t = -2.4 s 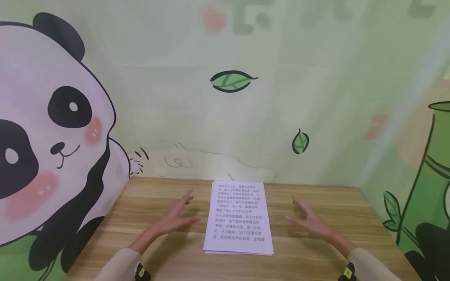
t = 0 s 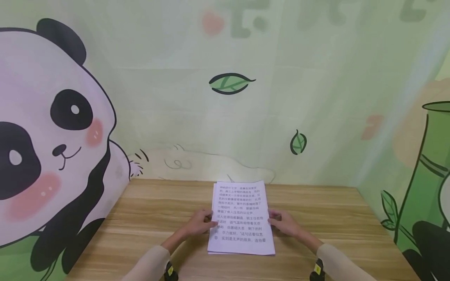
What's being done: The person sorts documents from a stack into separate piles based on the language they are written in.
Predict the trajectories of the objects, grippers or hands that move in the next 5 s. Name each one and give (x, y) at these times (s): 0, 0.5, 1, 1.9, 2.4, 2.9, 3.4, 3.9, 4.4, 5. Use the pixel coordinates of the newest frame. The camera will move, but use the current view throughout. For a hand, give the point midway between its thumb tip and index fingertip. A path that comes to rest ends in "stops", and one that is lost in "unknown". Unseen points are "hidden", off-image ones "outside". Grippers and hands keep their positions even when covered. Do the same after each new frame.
white sheet with Chinese text: (241, 216) (242, 217) (240, 215) (230, 214) (213, 212) (191, 215) (180, 218) (176, 217) stops
left hand: (216, 216) (214, 210) (212, 210) (201, 209) (186, 207) (166, 210) (157, 213) (153, 213) (151, 212) (154, 208)
right hand: (262, 210) (262, 210) (262, 211) (254, 210) (238, 208) (217, 208) (206, 209) (203, 211) (202, 209) (208, 208)

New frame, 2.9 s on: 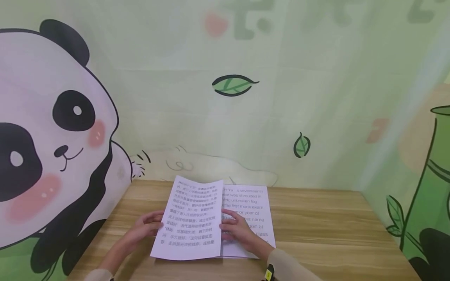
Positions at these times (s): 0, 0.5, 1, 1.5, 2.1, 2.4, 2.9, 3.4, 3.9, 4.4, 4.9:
white sheet with Chinese text: (193, 218) (181, 220) (178, 220) stops
left hand: (167, 212) (158, 215) (154, 215) (152, 213) (155, 210) (171, 211) (199, 219) (209, 221) (212, 221) stops
right hand: (219, 211) (207, 212) (204, 213) (203, 212) (209, 211) (223, 210) (247, 212) (274, 219) (269, 221) stops

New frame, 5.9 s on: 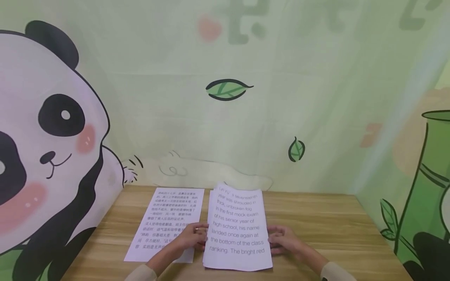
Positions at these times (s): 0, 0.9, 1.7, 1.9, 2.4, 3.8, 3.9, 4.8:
white sheet with English text: (238, 226) (255, 227) (283, 226) (291, 228) (304, 231) stops
left hand: (207, 226) (223, 226) (249, 228) (256, 229) (270, 230) (266, 222) (262, 222) (211, 220)
right hand: (262, 227) (280, 228) (305, 230) (310, 231) (324, 233) (328, 226) (324, 226) (282, 228)

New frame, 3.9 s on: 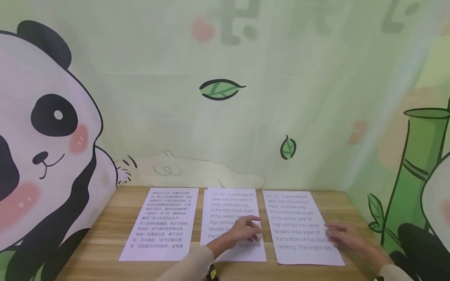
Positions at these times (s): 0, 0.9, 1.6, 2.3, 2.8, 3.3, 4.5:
left hand: (256, 219) (205, 219) (202, 224) stops
right hand: (316, 221) (275, 224) (258, 227) (258, 226) (258, 226) (259, 227) (255, 224)

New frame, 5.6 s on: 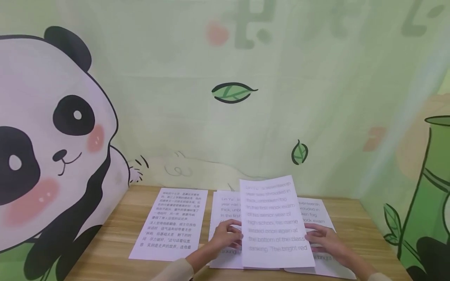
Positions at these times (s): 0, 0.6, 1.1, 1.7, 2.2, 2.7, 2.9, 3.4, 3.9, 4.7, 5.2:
white sheet with English text: (273, 222) (305, 229) (308, 230) stops
white sheet with English text: (229, 219) (229, 219) (229, 219) (229, 219) (229, 219) (229, 219) (229, 219) (229, 219) (243, 222) (242, 228) (242, 228)
left hand: (239, 223) (267, 228) (271, 229) (274, 227) (267, 223) (242, 220) (231, 221) (211, 223) (210, 225) stops
right hand: (296, 224) (325, 232) (328, 234) (330, 233) (329, 230) (302, 227) (288, 228) (271, 230) (267, 231) stops

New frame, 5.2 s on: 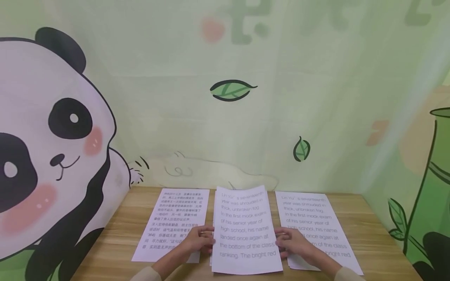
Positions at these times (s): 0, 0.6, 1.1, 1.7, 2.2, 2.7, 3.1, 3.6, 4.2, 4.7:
white sheet with English text: (245, 229) (259, 226) (283, 224) (311, 228) stops
left hand: (213, 227) (226, 226) (249, 223) (274, 225) (277, 226) (276, 225) (266, 222) (242, 218) (220, 225) (214, 224)
right hand: (268, 230) (283, 228) (306, 227) (333, 230) (335, 231) (336, 230) (334, 229) (311, 226) (276, 225) (269, 226)

